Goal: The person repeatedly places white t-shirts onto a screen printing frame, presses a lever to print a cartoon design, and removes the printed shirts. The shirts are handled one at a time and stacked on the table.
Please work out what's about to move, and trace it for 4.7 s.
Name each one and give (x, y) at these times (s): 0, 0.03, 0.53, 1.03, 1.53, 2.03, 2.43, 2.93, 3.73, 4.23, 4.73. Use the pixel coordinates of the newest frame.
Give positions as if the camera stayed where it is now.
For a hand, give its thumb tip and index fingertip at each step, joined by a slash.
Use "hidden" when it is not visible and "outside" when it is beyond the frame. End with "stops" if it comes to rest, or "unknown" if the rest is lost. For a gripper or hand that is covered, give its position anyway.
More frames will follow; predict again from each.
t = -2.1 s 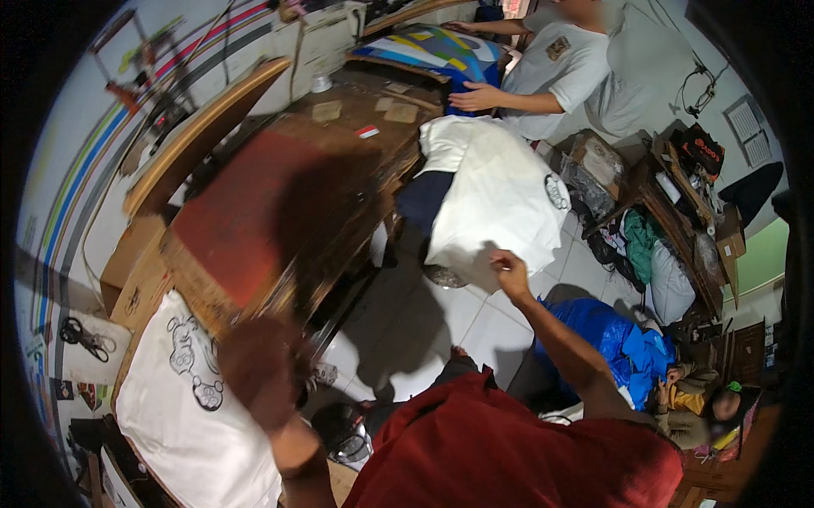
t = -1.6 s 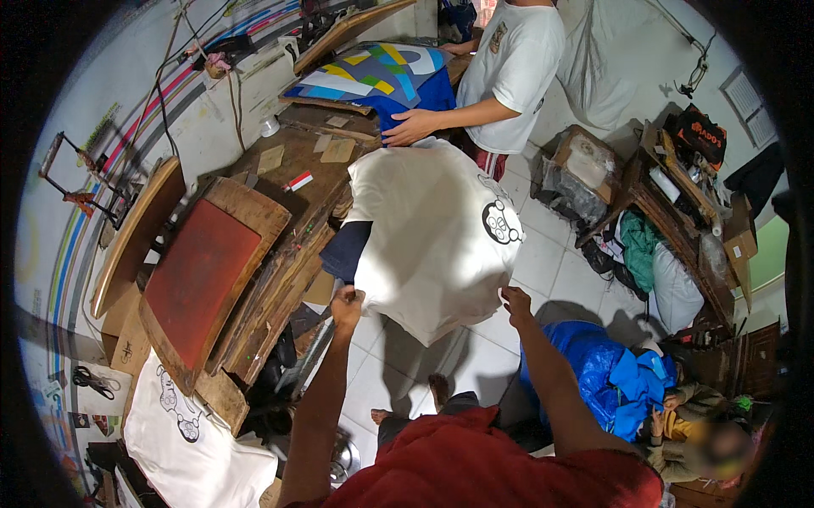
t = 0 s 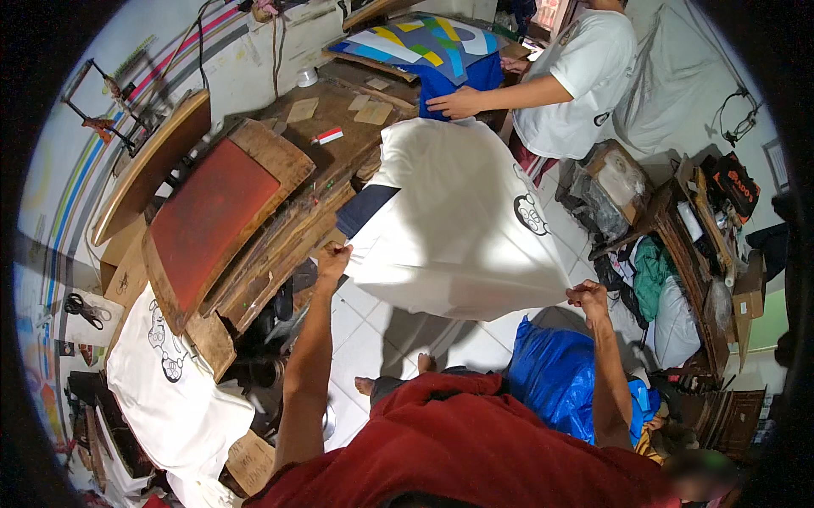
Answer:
white t-shirt with cartoon print: (452, 229) (453, 229) (463, 219) (473, 166) (200, 212) (185, 252) (121, 253) (193, 246) (203, 251) (203, 241) (155, 273)
heat press upper plate with lever: (150, 165) (150, 165) (150, 165) (150, 165) (150, 165) (150, 165) (150, 165) (150, 165) (150, 165) (149, 182) (150, 199)
left hand: (351, 243)/(346, 250) (352, 243)/(347, 250) (375, 221)/(377, 228) (335, 133)/(360, 119) (54, 364)/(41, 344) (63, 287)/(56, 282) (76, 357)/(62, 352) (176, 343)/(167, 334) (194, 378)/(189, 373) (181, 312)/(170, 309) (141, 298)/(119, 308)
right hand: (569, 292)/(574, 291) (569, 293)/(574, 292) (587, 219)/(590, 210) (658, 119)/(654, 104) outside (206, 69)/(211, 51) (235, 97)/(236, 59) (277, 203)/(274, 199) (290, 254)/(288, 253) unknown

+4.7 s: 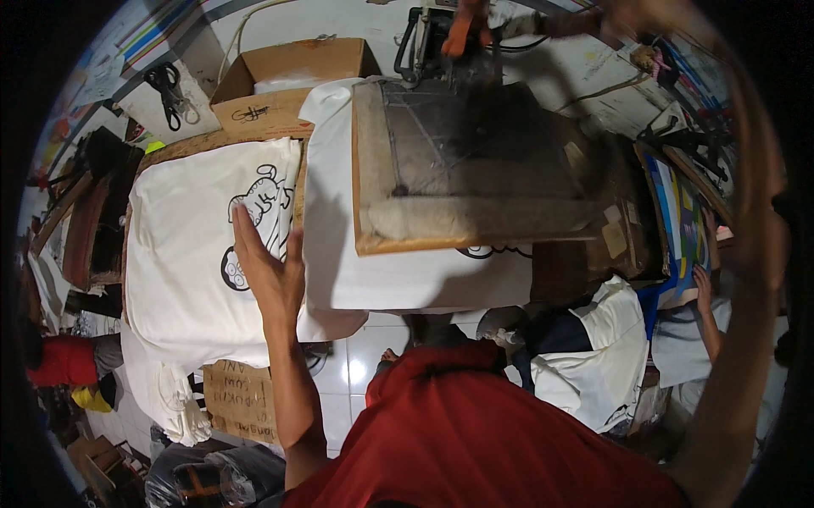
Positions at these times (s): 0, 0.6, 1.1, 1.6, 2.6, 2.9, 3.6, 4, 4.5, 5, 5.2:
white t-shirt with cartoon print: (382, 273) (382, 273) (382, 273) (382, 273) (382, 273) (382, 273) (418, 214) (427, 227) (422, 231) (411, 215) (411, 224)
heat press upper plate with lever: (477, 165) (438, 150) (448, 149) (457, 151) (477, 176) (478, 147) (478, 88) (499, 82) stops
left hand: (296, 227)/(242, 202) (564, 223)/(526, 155) (534, 202)/(513, 167) (509, 200)/(503, 179) (415, 105)/(372, 74) (275, 240)/(276, 238) (286, 278)/(297, 274) (307, 244)/(305, 258) (306, 243)/(306, 250) (315, 274)/(333, 264) (271, 293)/(281, 282)
right hand: (623, 30)/(621, 9) (501, 235)/(482, 201) (489, 239)/(490, 219) (493, 246)/(499, 232) (551, 116)/(547, 103) unknown

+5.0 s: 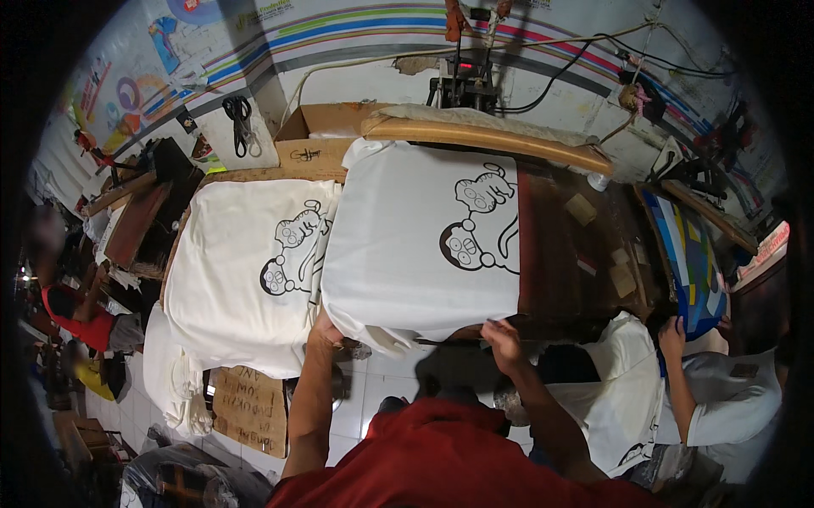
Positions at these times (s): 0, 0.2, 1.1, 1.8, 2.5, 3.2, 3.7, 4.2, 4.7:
white t-shirt with cartoon print: (422, 244) (418, 244) (188, 297) (179, 205) (235, 288) (254, 264) stops
red rubber mat: (528, 235) (528, 235) (528, 235) (528, 235) (528, 235) (528, 235) (454, 228) (469, 226) (471, 222)
left hand: (339, 289)/(356, 286) (299, 294)/(309, 287) (99, 273)/(96, 257) (90, 221)/(89, 207) (177, 328)/(171, 314) (214, 300)/(209, 288) (387, 278)/(371, 248) (394, 280)/(376, 246) (401, 277)/(383, 244)
right hand: (485, 340)/(487, 315) (493, 333)/(494, 320) (280, 215)/(313, 168) (223, 196)/(254, 150) (304, 330)/(315, 303) (350, 332)/(350, 320) (547, 279)/(564, 265) (531, 287)/(547, 260) (533, 282)/(550, 259)

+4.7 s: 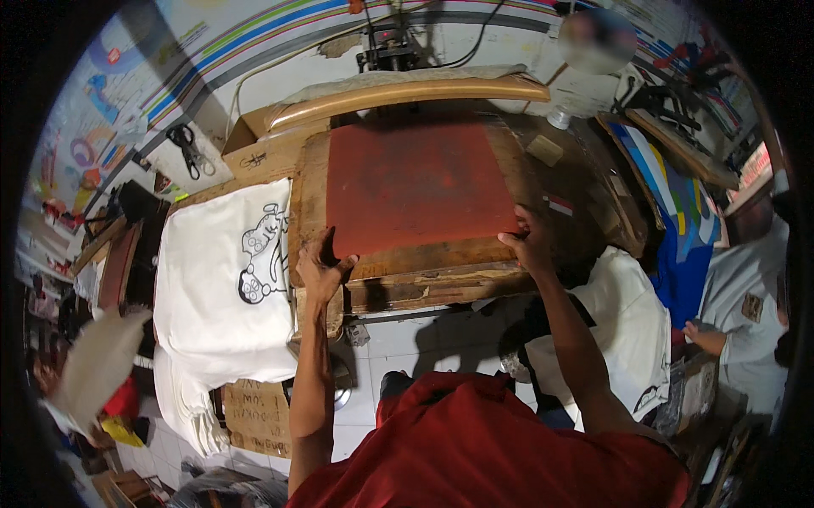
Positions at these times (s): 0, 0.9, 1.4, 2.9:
white t-shirt with cartoon print: (617, 343) (609, 353) (632, 377) (350, 157)
left hand: (358, 258)/(335, 230) (571, 342)/(565, 319) (586, 341)/(588, 344) (117, 123)/(119, 107)
right hand: (500, 234)/(514, 208) (629, 405)/(630, 412) (673, 445)/(672, 442) outside

